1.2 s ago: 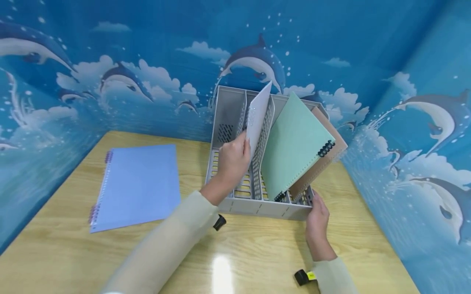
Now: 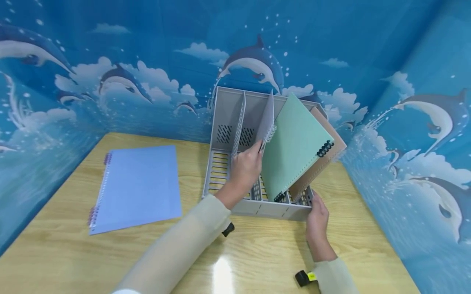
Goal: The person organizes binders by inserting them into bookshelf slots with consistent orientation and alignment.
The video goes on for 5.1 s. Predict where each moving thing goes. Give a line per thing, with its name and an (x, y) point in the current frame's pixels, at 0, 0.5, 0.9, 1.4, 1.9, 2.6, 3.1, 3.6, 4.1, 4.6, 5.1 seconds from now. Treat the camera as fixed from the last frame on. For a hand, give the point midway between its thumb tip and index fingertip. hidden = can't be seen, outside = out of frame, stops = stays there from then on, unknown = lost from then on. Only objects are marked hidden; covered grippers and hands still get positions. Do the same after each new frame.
pale gray spiral notebook: (266, 127) (268, 129) (267, 132) (267, 134) (266, 134) (266, 135) (267, 141) stops
left hand: (262, 146) (266, 150) (267, 153) (268, 155) (268, 157) (266, 159) (264, 159) (263, 161) (257, 160) (242, 154) (218, 146)

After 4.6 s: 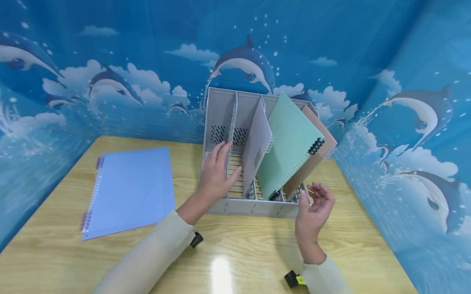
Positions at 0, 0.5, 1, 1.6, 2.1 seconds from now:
left hand: (235, 154) (211, 147) (184, 148) (163, 150) (144, 154)
right hand: (311, 189) (280, 187) (255, 183) (213, 189) (197, 187)

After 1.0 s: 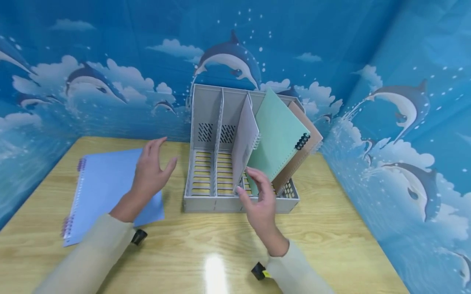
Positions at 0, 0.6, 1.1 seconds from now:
left hand: (169, 147) (148, 149) (128, 154)
right hand: (242, 180) (200, 188) (183, 186)

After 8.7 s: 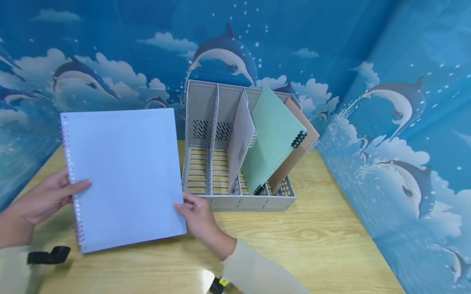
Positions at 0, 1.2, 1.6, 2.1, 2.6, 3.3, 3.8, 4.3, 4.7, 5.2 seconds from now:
blue notebook with purple rings: (127, 177) (142, 176) (141, 170) (144, 159) (134, 141) (134, 137) (142, 132) (152, 129) (161, 127) (171, 123)
left hand: (93, 173) (108, 178) (108, 175) (113, 168) (110, 159) (118, 157) (126, 154) (137, 152) (149, 145) (160, 142)
right hand: (173, 201) (202, 190) (227, 191) (281, 180) (324, 171) (298, 176) (291, 179) (290, 179) unknown

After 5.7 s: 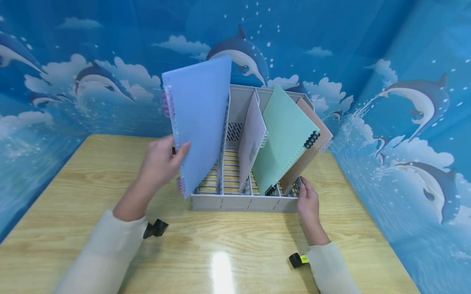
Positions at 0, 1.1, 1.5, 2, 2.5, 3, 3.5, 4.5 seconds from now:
blue notebook with purple rings: (199, 121) (222, 120) (229, 115) (230, 114) (230, 120) (229, 123) (229, 124) (228, 128)
left hand: (187, 142) (217, 141) (222, 140) (225, 142) (226, 146) (226, 148) (226, 152) unknown

